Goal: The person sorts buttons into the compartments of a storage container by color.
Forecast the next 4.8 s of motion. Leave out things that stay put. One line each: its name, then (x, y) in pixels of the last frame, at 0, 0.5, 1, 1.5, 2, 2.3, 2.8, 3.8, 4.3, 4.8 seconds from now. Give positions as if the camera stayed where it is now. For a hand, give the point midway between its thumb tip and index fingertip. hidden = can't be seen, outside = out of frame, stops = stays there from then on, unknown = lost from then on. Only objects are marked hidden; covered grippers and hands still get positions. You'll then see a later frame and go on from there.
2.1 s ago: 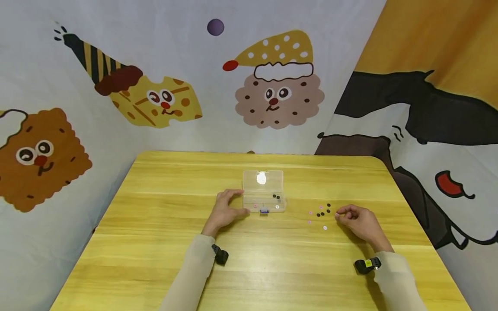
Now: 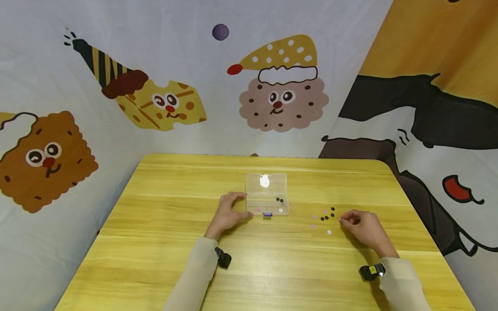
small pink button: (341, 219) (340, 220) (340, 220) (338, 219) (332, 215) (324, 212) (313, 208) (282, 201) (267, 202) (260, 204)
right hand: (344, 221) (344, 221) (343, 222) (343, 220) (335, 216) (328, 215) (315, 210) (283, 205) (268, 205) (261, 206)

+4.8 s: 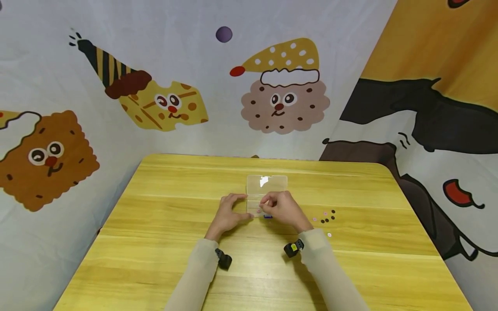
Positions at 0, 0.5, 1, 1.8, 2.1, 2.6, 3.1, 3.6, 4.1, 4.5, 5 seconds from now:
right hand: (262, 208) (265, 208) (276, 211) (302, 216) (311, 218) (329, 226) (331, 235) stops

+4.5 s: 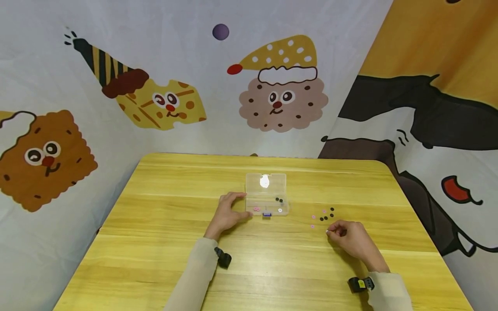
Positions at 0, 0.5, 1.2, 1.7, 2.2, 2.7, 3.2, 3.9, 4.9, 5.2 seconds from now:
small white button: (328, 232) (327, 231) (327, 231) (327, 231) (327, 230) (323, 228) (315, 221) (294, 210) (281, 202) (274, 208)
right hand: (330, 234) (330, 234) (330, 234) (331, 233) (331, 233) (327, 230) (319, 224) (297, 213) (282, 206) (283, 206)

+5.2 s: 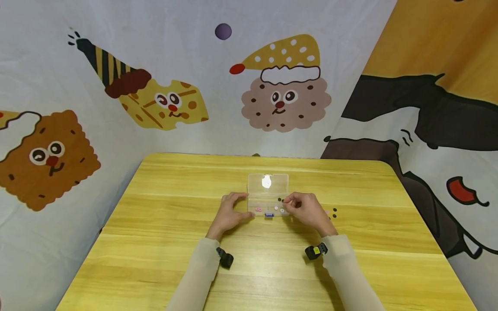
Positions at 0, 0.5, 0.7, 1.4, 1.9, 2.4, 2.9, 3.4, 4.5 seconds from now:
right hand: (285, 206) (297, 209) (303, 210) (320, 219) (322, 230) (318, 230) stops

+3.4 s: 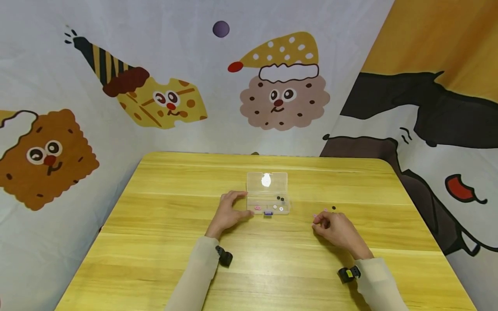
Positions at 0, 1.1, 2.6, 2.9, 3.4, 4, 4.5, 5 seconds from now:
small pink button: (314, 225) (313, 224) (325, 230) (325, 230) (324, 231) (324, 231) (323, 230) (320, 227)
right hand: (317, 227) (316, 228) (328, 231) (327, 234) (326, 234) (326, 233) (326, 233) (324, 229)

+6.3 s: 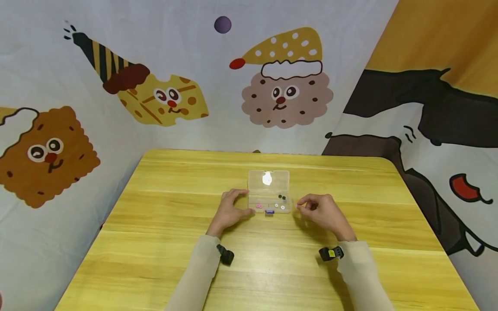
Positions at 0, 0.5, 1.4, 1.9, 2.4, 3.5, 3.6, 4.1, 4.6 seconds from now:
small pink button: (298, 206) (285, 203) (263, 201) (261, 201) (255, 207) stops
right hand: (300, 209) (287, 206) (265, 204) (262, 204) (269, 202) (298, 206) (301, 207) (315, 212) (323, 218)

